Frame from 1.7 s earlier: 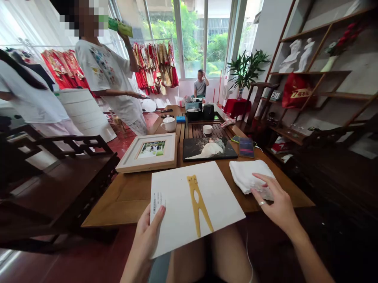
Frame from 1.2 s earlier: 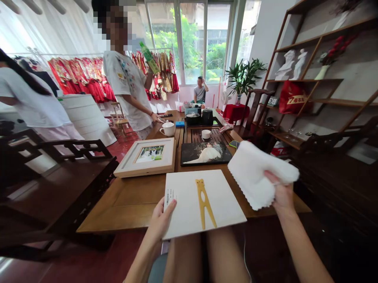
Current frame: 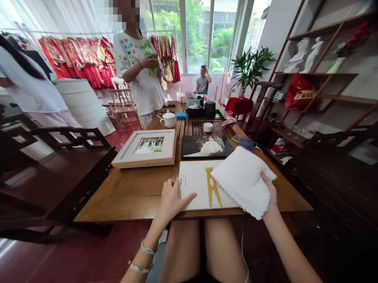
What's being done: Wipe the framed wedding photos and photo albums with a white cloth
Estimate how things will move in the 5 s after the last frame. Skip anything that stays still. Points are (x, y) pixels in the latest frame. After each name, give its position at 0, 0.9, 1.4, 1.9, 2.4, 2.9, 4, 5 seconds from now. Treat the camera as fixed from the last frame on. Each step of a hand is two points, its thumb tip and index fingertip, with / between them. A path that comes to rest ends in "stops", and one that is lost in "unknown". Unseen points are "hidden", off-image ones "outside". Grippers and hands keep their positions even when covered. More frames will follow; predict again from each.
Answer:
white cloth: (244, 180) (234, 183) (230, 174) (227, 164) (233, 186) (232, 181) (220, 190) (215, 173)
left hand: (194, 193)/(184, 181) (196, 185)/(197, 174) unknown
right hand: (261, 171)/(248, 170) (240, 200)/(223, 185) (232, 187)/(219, 174) (230, 175)/(218, 165) (244, 204)/(223, 184) (237, 199)/(220, 179) (230, 207)/(210, 192) (214, 189)/(202, 174)

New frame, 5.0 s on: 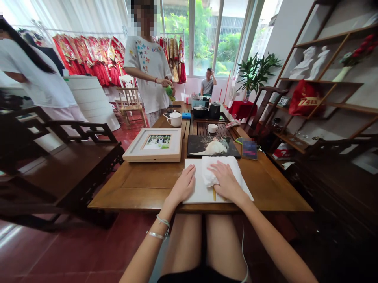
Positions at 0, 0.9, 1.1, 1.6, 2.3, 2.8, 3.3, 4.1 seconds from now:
white cloth: (220, 171) (208, 165) (199, 163) (232, 162) (224, 168) (222, 193) (222, 166) (226, 161)
right hand: (218, 185)/(207, 171) (204, 166)/(200, 166) (196, 162)/(193, 163) (233, 173)/(223, 162) (229, 180)/(218, 169) (230, 210)/(212, 191) (224, 178)/(214, 164) (228, 171)/(219, 161)

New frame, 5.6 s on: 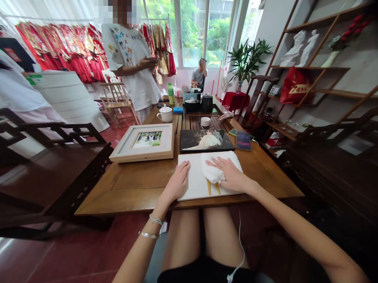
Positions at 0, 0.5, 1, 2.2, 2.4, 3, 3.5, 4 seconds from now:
white cloth: (220, 167) (209, 179) (207, 177) (218, 158) (227, 159) (214, 165) (210, 185) (207, 169)
right hand: (222, 181)/(208, 162) (201, 196)/(193, 173) (193, 192)/(194, 171) (216, 161)/(209, 157) (227, 170)/(218, 157) (208, 179)/(199, 162) (208, 204)/(194, 183) (201, 186)/(191, 168)

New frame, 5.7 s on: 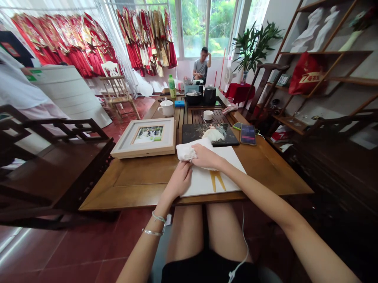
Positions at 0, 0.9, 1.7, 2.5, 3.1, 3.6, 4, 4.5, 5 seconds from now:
white cloth: (194, 152) (235, 178) (228, 160) (223, 156) (215, 163) (212, 192) (213, 170) (195, 153) (221, 156)
right hand: (193, 159)/(191, 158) (237, 198)/(219, 176) (227, 172)/(217, 158) (214, 158)/(208, 152) (214, 177)/(202, 160) (199, 213)/(190, 187) (203, 169)/(197, 163) (185, 148)/(184, 149) (217, 156)/(213, 153)

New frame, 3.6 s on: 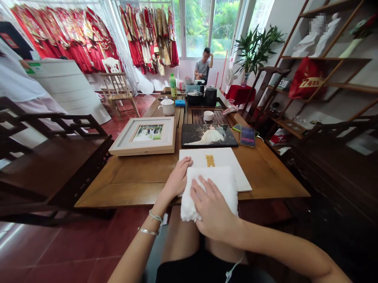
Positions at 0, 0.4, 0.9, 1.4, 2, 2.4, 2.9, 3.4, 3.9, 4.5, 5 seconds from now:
white cloth: (210, 193) (212, 170) (195, 153) (220, 157) (236, 183) (230, 156) (218, 185) (220, 157) (225, 164) (232, 179) (224, 158)
right hand: (196, 214)/(188, 187) (202, 169)/(196, 163) (185, 148)/(183, 149) (217, 156)/(212, 153) (240, 200)/(225, 187) (228, 164)/(218, 151) (228, 204)/(201, 185) (219, 165)/(214, 148) (226, 173)/(220, 155) (238, 195)/(220, 174) (221, 168)/(215, 149)

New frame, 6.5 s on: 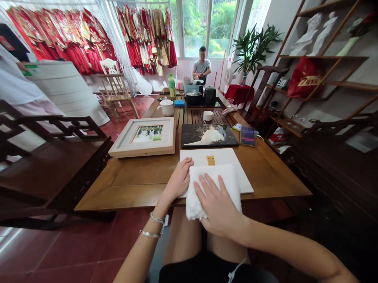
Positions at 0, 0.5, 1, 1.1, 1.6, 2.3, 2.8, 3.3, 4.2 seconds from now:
white cloth: (213, 191) (212, 185) (208, 162) (204, 157) (209, 152) (246, 190) (232, 154) (239, 177) (216, 178)
right hand: (199, 212)/(194, 182) (195, 203)/(195, 177) (200, 158)/(199, 160) (194, 153)/(194, 156) (206, 153)/(201, 153) (251, 202)/(227, 181) (231, 167)/(219, 151) (243, 187)/(223, 170) (223, 196)/(205, 178)

